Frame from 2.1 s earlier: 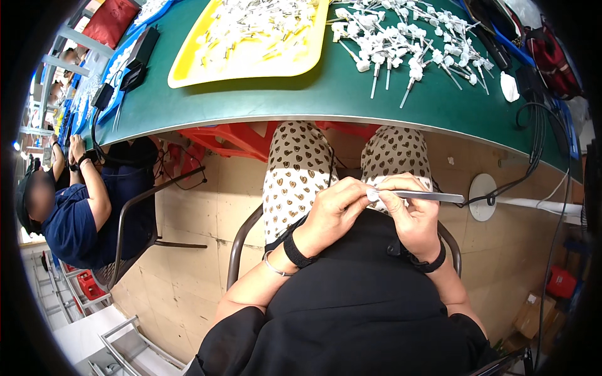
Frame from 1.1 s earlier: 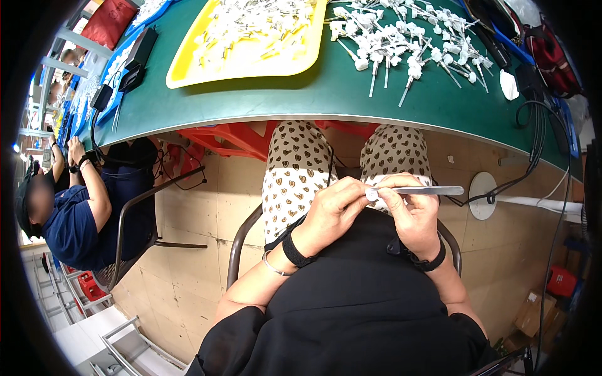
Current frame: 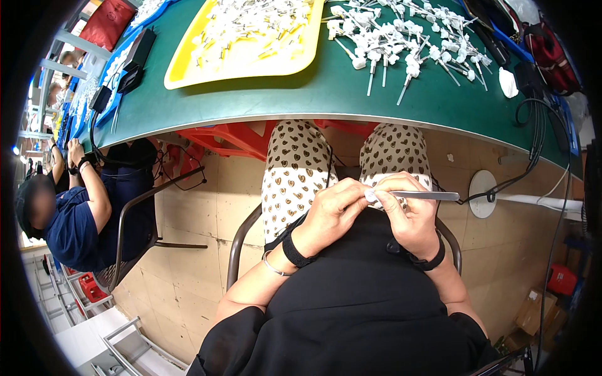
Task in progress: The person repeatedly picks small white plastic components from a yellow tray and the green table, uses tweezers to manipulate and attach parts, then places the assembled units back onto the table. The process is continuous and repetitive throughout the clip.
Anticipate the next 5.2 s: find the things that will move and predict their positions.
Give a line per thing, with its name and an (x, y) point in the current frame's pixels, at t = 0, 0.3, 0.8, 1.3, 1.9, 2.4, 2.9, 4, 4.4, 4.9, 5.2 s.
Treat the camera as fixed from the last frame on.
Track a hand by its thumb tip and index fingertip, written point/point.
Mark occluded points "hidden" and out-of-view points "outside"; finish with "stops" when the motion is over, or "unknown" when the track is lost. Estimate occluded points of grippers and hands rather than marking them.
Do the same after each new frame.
metal tweezers: (419, 195) (415, 198) (428, 182) (434, 178) (435, 179) (439, 179) (430, 190) (419, 197) (419, 191) (420, 190) (416, 200)
white plastic component with stem: (371, 196) (369, 196) (362, 185) hidden hidden hidden hidden hidden hidden hidden hidden
white plastic component with stem: (374, 55) (374, 55) (374, 55) (374, 55) (373, 101) (369, 145) (368, 185) stops
left hand: (365, 200)/(370, 192) (367, 200)/(371, 191) (363, 189)/(368, 182) (297, 45)/(290, 23) (363, 75)/(353, 73) (369, 159)/(374, 141) (369, 193)/(376, 180) (367, 196)/(370, 192) stops
right hand: (377, 193)/(378, 191) (377, 195)/(377, 190) (393, 182)/(392, 175) (399, 178)/(397, 171) (396, 180)/(396, 173) (407, 176)/(405, 169) (392, 190)/(392, 181) (379, 193)/(380, 185) (382, 190)/(380, 182) (380, 189)/(379, 183) (377, 193)/(378, 185)

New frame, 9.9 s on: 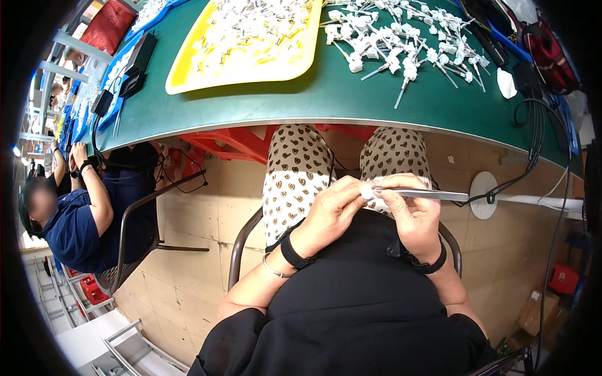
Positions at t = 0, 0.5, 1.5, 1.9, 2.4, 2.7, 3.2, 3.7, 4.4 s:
metal tweezers: (423, 194) (419, 197) (419, 193) (418, 197) (415, 197) (420, 188) (420, 187) (415, 196) (413, 203)

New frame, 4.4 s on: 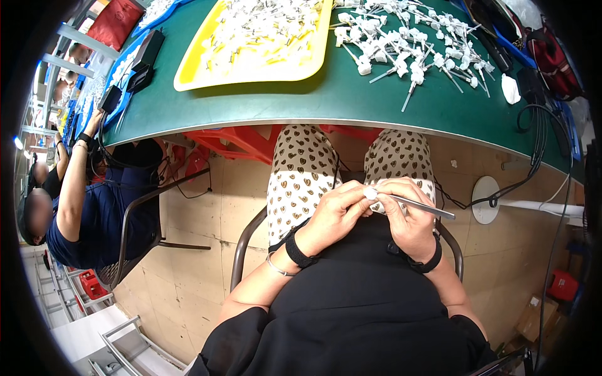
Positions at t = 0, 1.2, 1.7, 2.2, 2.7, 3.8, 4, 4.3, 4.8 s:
metal tweezers: (418, 205) (418, 206) (425, 195) (428, 190) (427, 188) (399, 207) (398, 209) (394, 212) (422, 189)
left hand: (371, 200)/(376, 194) (370, 200)/(376, 193) (369, 196)/(378, 186) (353, 194)/(372, 176) (356, 194)/(370, 177) (368, 198)/(374, 199) (368, 198)/(373, 201) (368, 198)/(372, 201) (369, 199)/(376, 191)
right hand: (379, 195)/(380, 189) (381, 196)/(380, 191) (388, 193)/(389, 183) (391, 188)/(393, 177) (391, 187)/(392, 176) (376, 193)/(375, 184) (375, 194)/(375, 185) (375, 195)/(374, 186) (391, 185)/(388, 166)

